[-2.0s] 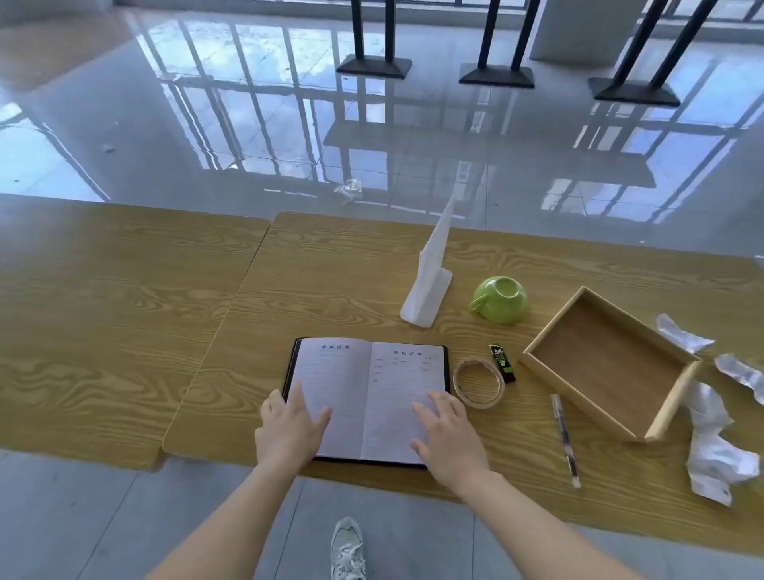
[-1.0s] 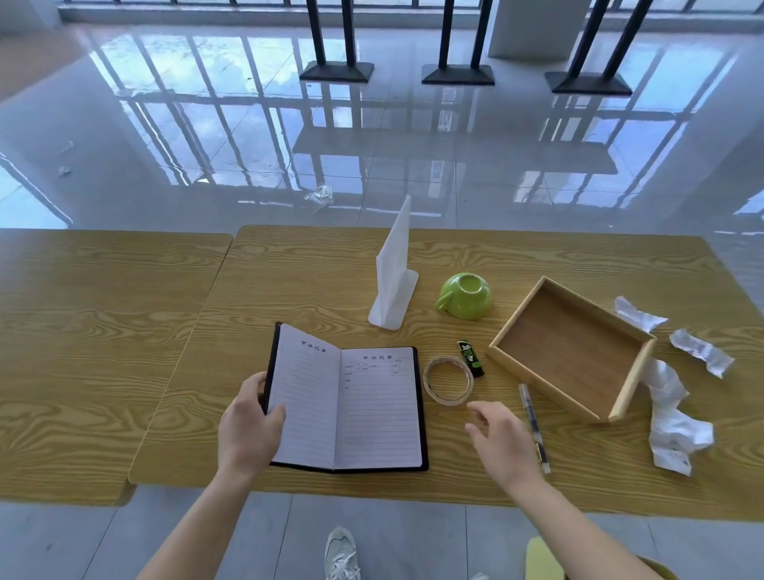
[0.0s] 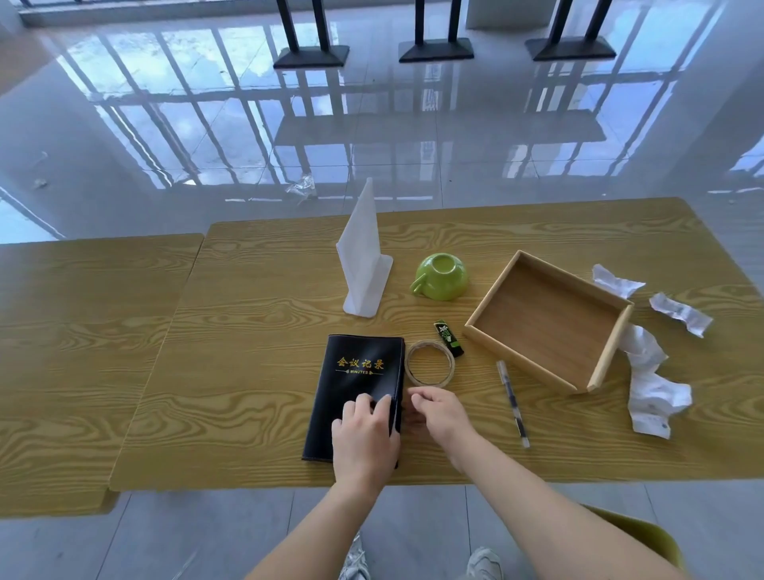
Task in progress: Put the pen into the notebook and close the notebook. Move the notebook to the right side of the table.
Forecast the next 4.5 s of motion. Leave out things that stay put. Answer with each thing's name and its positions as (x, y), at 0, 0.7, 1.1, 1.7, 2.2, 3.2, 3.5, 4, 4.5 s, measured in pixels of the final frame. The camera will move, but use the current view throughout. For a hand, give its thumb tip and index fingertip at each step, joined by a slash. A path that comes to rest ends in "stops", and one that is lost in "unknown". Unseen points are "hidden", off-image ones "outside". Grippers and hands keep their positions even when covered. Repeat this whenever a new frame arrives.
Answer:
black notebook with gold lettering: (356, 397) (354, 393) (351, 391) (344, 392) (316, 396) (336, 393) (344, 394) (350, 397) (344, 401)
black and clear pen: (513, 404) (513, 404) (511, 396) (466, 387) (355, 388) hidden hidden hidden hidden
left hand: (392, 426)/(388, 397) (389, 465)/(366, 409) (408, 412)/(360, 374) (356, 401)/(357, 386) (272, 400)/(294, 371) (348, 404)/(341, 368) (389, 419)/(380, 397) (335, 405)/(304, 383) (338, 411)/(299, 376)
right hand: (417, 396)/(406, 389) (426, 395)/(423, 381) (506, 407)/(518, 406) (470, 413)/(470, 404) (355, 402)/(360, 392) (412, 397)/(402, 391) (405, 391)/(401, 406) (376, 402)/(390, 389) (372, 405)/(383, 393)

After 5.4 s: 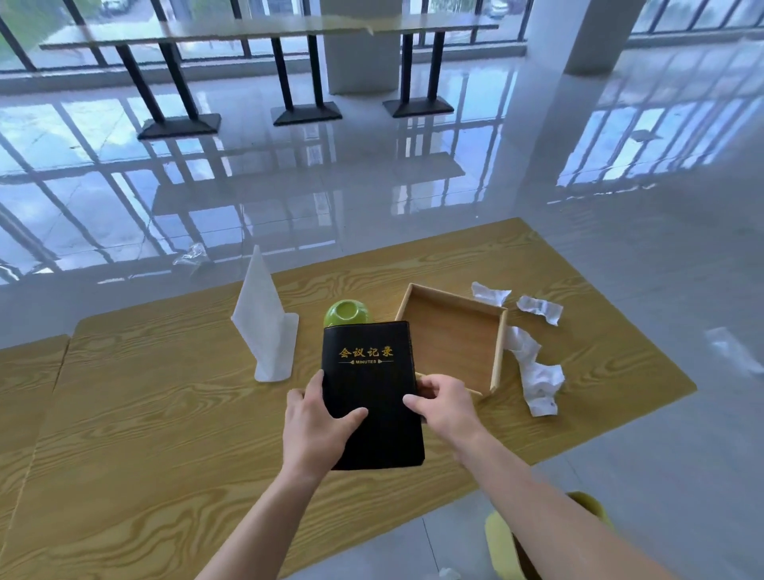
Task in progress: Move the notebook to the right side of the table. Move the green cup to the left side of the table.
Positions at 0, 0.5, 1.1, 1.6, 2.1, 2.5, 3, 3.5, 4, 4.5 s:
black notebook with gold lettering: (372, 395) (439, 343) (527, 298) (547, 274) (533, 285) (531, 284) (532, 284) (537, 278) (542, 272) (542, 272)
left hand: (365, 406)/(331, 366) (436, 345)/(411, 307) (526, 284)/(515, 255) (554, 261)/(537, 244) (552, 284)/(537, 275) (555, 287)/(546, 262) (551, 288)/(544, 262) (525, 278)/(518, 256) (472, 283)/(455, 260) (368, 366)/(347, 340)
right hand: (405, 399)/(405, 391) (475, 345)/(477, 338) (565, 297)/(561, 291) (586, 263)/(581, 261) (575, 265)/(567, 264) (562, 266)/(572, 255) (561, 265)/(572, 255) (569, 266)/(582, 255) (514, 271)/(514, 260) (420, 333)/(415, 324)

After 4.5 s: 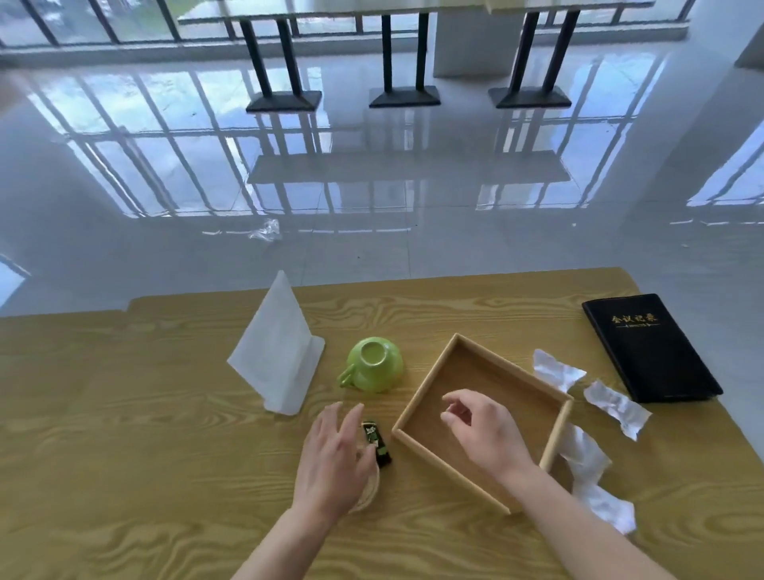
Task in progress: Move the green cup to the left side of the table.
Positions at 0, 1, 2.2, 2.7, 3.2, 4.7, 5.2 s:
green cup: (374, 365) (373, 364) (357, 381) (355, 382) (354, 381) (148, 446) (91, 465)
left hand: (372, 440)/(359, 399) (358, 375)/(351, 372) (327, 402)/(324, 421) (303, 442)/(311, 428) (172, 469)/(150, 450) (95, 491)/(84, 467) (66, 520)/(45, 502)
right hand: (445, 414)/(442, 400) (380, 375)/(385, 334) (374, 351)/(363, 346) (362, 388)/(380, 384) (347, 404)/(354, 409) (165, 455)/(170, 453) (110, 468)/(114, 466)

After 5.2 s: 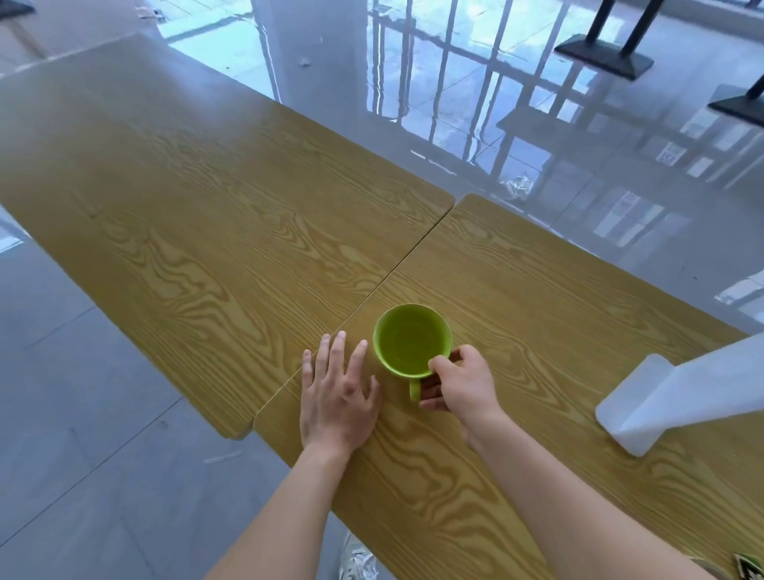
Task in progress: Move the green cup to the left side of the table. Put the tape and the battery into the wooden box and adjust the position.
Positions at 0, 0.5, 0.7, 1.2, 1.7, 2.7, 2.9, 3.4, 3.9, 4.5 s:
green cup: (412, 341) (399, 332) (396, 326) (377, 326) (367, 333) (356, 331) stops
roll of clear tape: (709, 568) (709, 568) (709, 568) (709, 568) (709, 568) (709, 568) (709, 568) (709, 568) outside (754, 503)
left hand: (374, 375)/(360, 342) (398, 390)/(352, 345) (386, 377)/(355, 338) (342, 369)/(340, 352) (331, 373)/(331, 367) (419, 415)/(425, 371) (483, 438)/(498, 389) (672, 476)/(679, 413) outside outside
right hand: (436, 361)/(436, 361) (422, 332)/(436, 339) (422, 310)/(424, 299) (412, 328)/(410, 316) (405, 335)/(398, 325) (478, 396)/(483, 376) (548, 439)/(556, 417) outside/(731, 552) outside/(718, 576) outside

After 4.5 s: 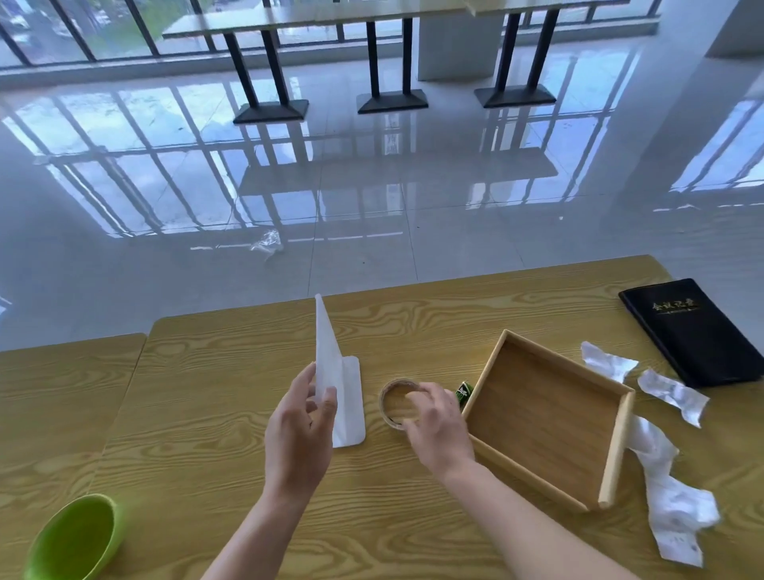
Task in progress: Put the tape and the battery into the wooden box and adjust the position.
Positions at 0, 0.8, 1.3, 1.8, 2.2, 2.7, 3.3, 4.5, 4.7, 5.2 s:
white plastic sign stand: (333, 377) (339, 378) (331, 382) (252, 389) (199, 378) (160, 355) (155, 356) (138, 343) stops
roll of clear tape: (403, 404) (400, 402) (380, 404) (311, 405) (262, 395) (230, 374) (210, 369) stops
black and green battery pack: (463, 395) (436, 395) (409, 399) (335, 399) (285, 387) (249, 367) (231, 364) stops
shallow wooden box: (547, 417) (514, 415) (484, 414) (411, 395) (361, 380) (325, 365) (315, 359) stops
left hand: (330, 387)/(322, 363) (326, 382)/(324, 350) (313, 389)/(312, 359) (224, 397)/(220, 365) (160, 379)/(160, 352) (116, 354)/(118, 330) (115, 373)/(106, 361) (95, 361)/(93, 351) (95, 361)/(96, 353) (95, 359)/(97, 357)
right hand: (409, 418)/(409, 399) (437, 426)/(442, 416) (413, 431)/(416, 432) (343, 429)/(346, 427) (293, 415)/(296, 412) (254, 392)/(260, 388) (201, 344)/(219, 329) (86, 277)/(109, 290) (85, 277)/(101, 287) (84, 275)/(98, 285)

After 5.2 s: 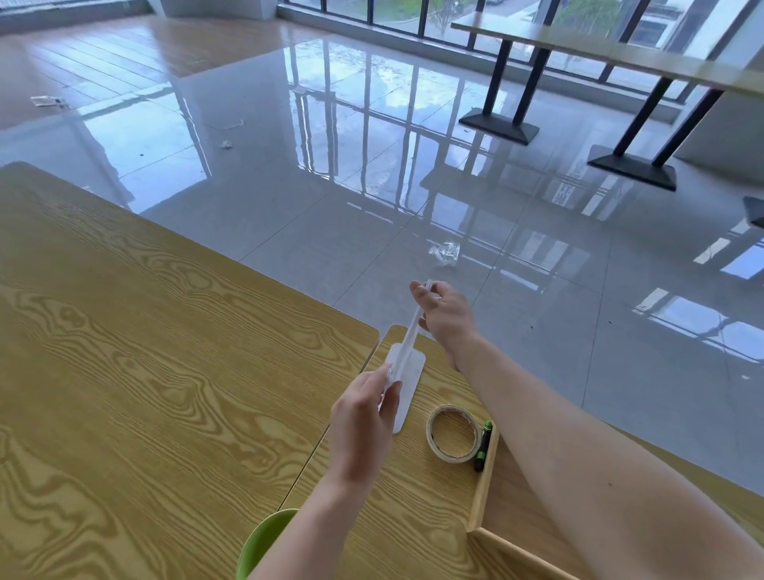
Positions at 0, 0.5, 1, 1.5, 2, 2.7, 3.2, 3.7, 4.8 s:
roll of clear tape: (452, 434) (452, 434) (460, 433) (451, 435) (454, 432) (502, 452) (563, 467) (540, 446) (541, 443)
black and green battery pack: (483, 446) (483, 446) (485, 454) (477, 451) (532, 427) (537, 439) stops
shallow wooden box: (525, 507) (525, 507) (525, 507) (525, 507) (525, 507) (525, 507) (525, 507) (600, 494) (588, 493)
left hand: (391, 380)/(390, 376) (397, 392)/(363, 360) (461, 463)/(455, 401) (454, 456)/(439, 398) (466, 457)/(435, 394) (509, 482)/(483, 408) (509, 475)/(484, 423) (485, 477)/(486, 441) (484, 480)/(481, 456)
right hand: (412, 279)/(414, 293) (437, 277)/(434, 289) (479, 435)/(480, 424) (468, 461)/(480, 420) (510, 445)/(531, 396) (536, 438)/(535, 433) (578, 468)/(582, 457) (561, 456)/(566, 442) (635, 524)/(633, 507)

